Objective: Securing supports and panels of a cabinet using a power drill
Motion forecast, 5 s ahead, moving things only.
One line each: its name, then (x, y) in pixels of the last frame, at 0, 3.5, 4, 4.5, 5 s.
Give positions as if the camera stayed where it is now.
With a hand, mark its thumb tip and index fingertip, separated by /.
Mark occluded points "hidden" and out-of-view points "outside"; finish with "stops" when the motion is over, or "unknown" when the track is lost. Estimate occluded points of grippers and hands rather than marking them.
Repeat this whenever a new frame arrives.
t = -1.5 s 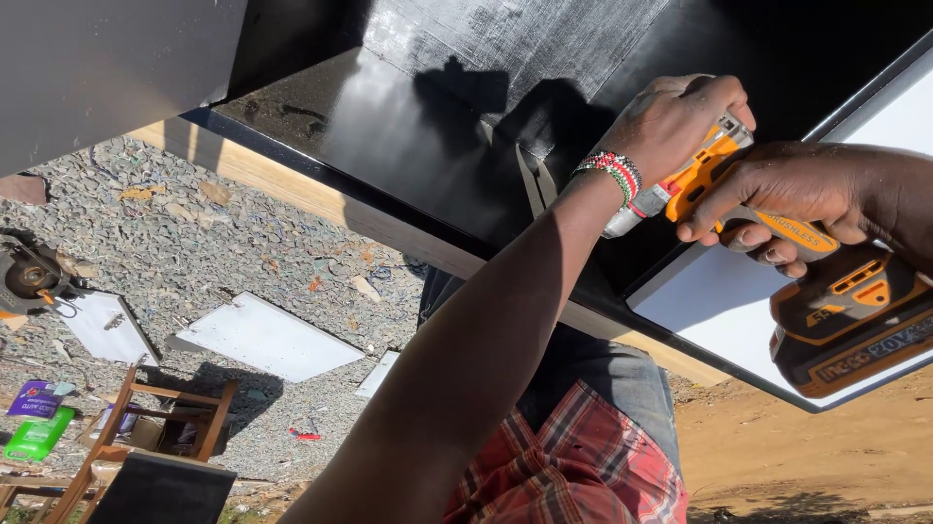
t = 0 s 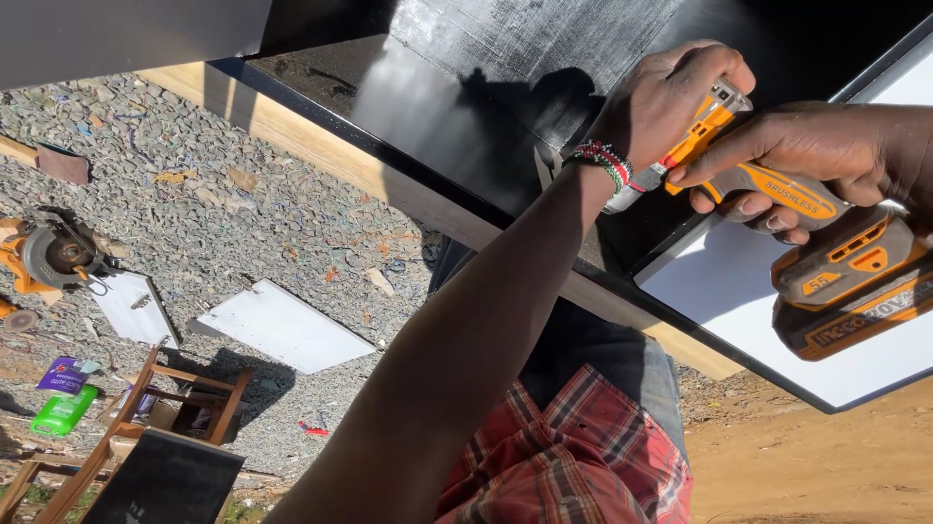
orange cordless drill: (710, 134) hidden hidden (712, 141) (699, 150)
small metal screw: hidden hidden (564, 216) (530, 242) (530, 242)
left hand: (719, 66)/(741, 96) (588, 218)/(568, 216) (592, 205)/(567, 213) (591, 140)/(584, 111) (487, 121)/(483, 124)

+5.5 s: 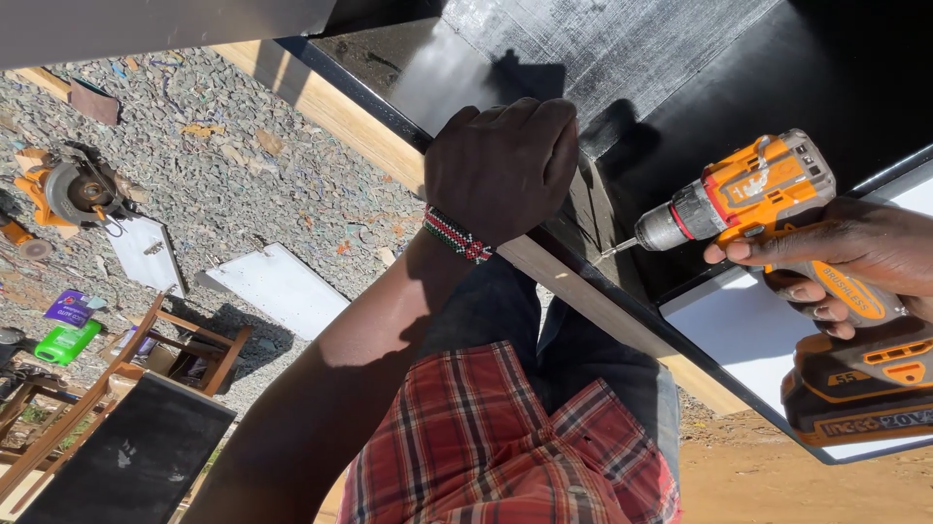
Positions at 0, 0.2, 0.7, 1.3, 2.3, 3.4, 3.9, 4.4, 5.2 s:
orange cordless drill: (758, 186) (753, 181) (754, 181) (748, 180) (738, 187) (739, 186) (737, 192) (741, 198) (738, 202)
small metal screw: (598, 258) (598, 258) (598, 258) (598, 258) (598, 258) (587, 248) (584, 244) stops
right hand: (728, 247)/(704, 266) (728, 242)/(701, 259) (732, 243)/(703, 259) (730, 241)/(701, 262) (705, 263)/(696, 275) (731, 257)/(744, 271) (741, 251)/(716, 268) (744, 253)/(715, 274) (733, 273)/(713, 274)

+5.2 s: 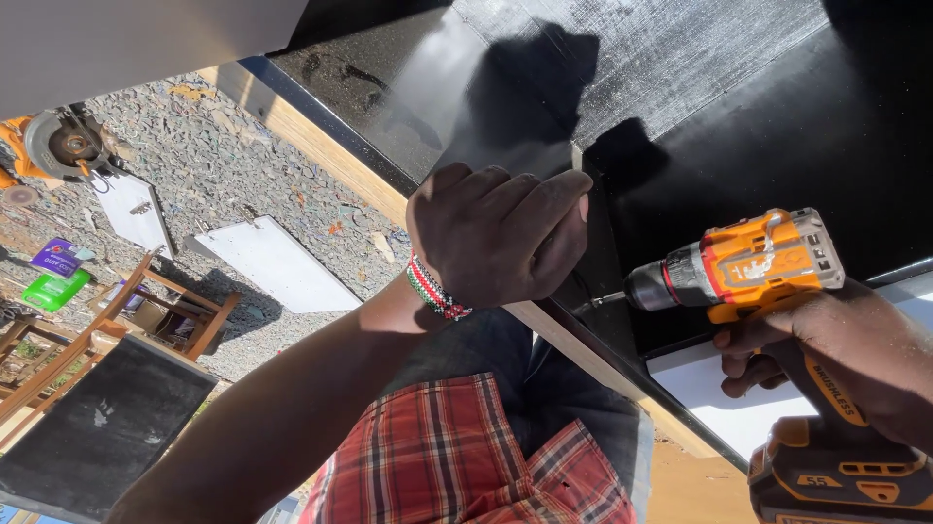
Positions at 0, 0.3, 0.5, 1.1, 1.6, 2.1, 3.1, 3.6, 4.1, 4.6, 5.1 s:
orange cordless drill: (758, 262) (760, 260) (745, 244) (749, 262) (752, 265) (752, 259) (662, 286) (739, 252) (928, 235) (927, 218) (883, 238)
small metal screw: (582, 309) (586, 306) (581, 298) (585, 292) (595, 294) (598, 293) hidden hidden (646, 264) (637, 287) (631, 289)
left hand: (579, 188)/(580, 183) (580, 189)/(579, 184) (579, 186)/(580, 182) (576, 192)/(578, 183) (585, 201)/(592, 189) (588, 197)/(593, 189) outside (686, 24)/(687, 23) (641, 248)/(643, 249) (633, 271)/(629, 266) (618, 282)/(612, 283)
right hand: (741, 339)/(719, 334) (735, 338)/(729, 349) (732, 320)/(727, 336) (721, 334)/(737, 347) (726, 344)/(724, 346) (724, 331)/(735, 343) (718, 351)/(702, 361) (716, 331)/(733, 337) (849, 327)/(828, 320) (849, 297)/(808, 292) (824, 321)/(801, 336)

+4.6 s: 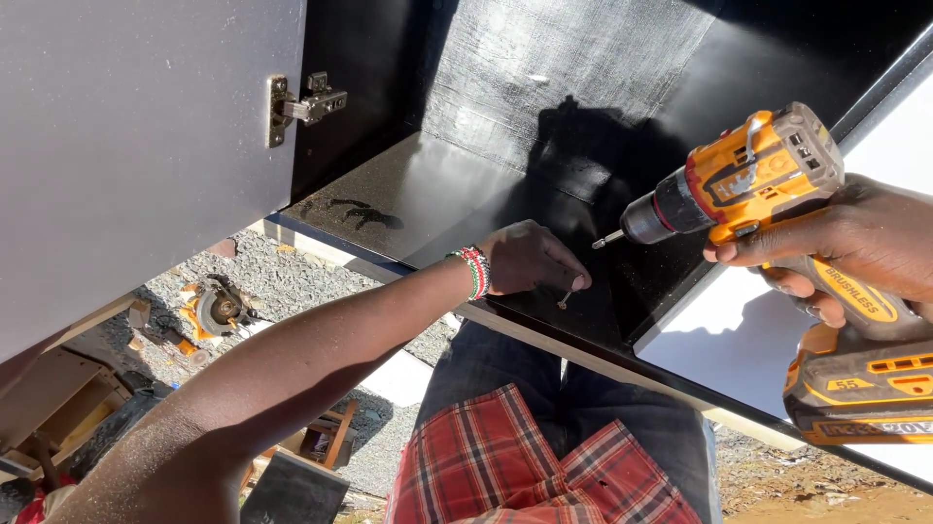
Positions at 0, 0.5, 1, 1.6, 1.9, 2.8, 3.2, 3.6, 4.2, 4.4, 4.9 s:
orange cordless drill: (751, 175) (709, 203) (702, 202) (694, 194) (689, 195) (674, 191) (689, 195) (685, 198) (702, 197) stops
left hand: (584, 284)/(588, 281) (580, 295)/(583, 298) (584, 294)/(581, 303) (579, 290)/(588, 297) (575, 287)/(588, 293) (631, 147)/(651, 168) (717, 122)/(684, 162) (703, 124)/(673, 167) (707, 117)/(665, 158) (702, 122)/(671, 160) (693, 124)/(669, 162)
right hand: (722, 252)/(706, 257) (692, 276)/(698, 293) (680, 279)/(692, 290) (686, 275)/(697, 284) (680, 274)/(690, 288) (680, 267)/(695, 282) (689, 260)/(724, 268) (695, 261)/(726, 269) (715, 266)/(744, 271) (713, 265)/(739, 276) (706, 267)/(721, 289)

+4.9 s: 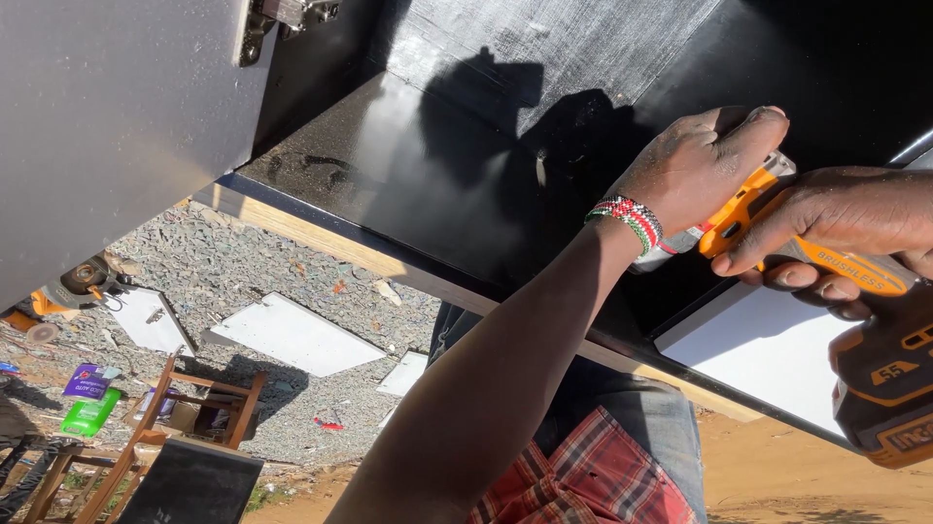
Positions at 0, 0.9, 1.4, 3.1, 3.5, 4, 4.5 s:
orange cordless drill: (741, 201) (728, 205) (716, 212) hidden (820, 509) outside (692, 471)
long light wooden plank: (372, 262) (372, 262) (372, 262) (372, 262) (354, 285) (358, 248) (332, 230)
left hand: (770, 118)/(725, 156) (747, 133)/(720, 164) (731, 142)/(712, 168) (612, 323)/(609, 297) (443, 271)/(412, 257) (437, 256)/(411, 205) (453, 261)/(408, 210)
right hand: (715, 264)/(724, 286) (708, 260)/(718, 285) (703, 269)/(704, 291) unknown

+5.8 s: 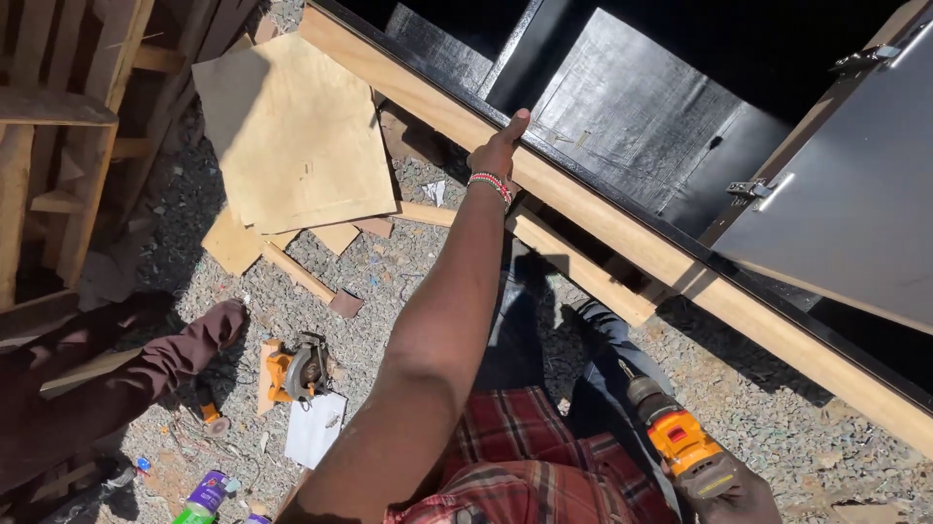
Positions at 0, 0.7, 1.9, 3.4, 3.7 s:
orange cordless drill: (685, 444) (662, 165) (590, 49) (583, 50) (584, 60)
long light wooden plank: (612, 226) (529, 168) (506, 173) stops
left hand: (525, 108)/(512, 137) (515, 110)/(493, 155) (559, 38)/(563, 82) (560, 42)/(569, 81) (595, 4)/(595, 53)
right hand: (684, 473)/(697, 451) (616, 199)/(626, 216) (576, 77)/(605, 104) (582, 85)/(607, 98) (590, 96)/(599, 109)

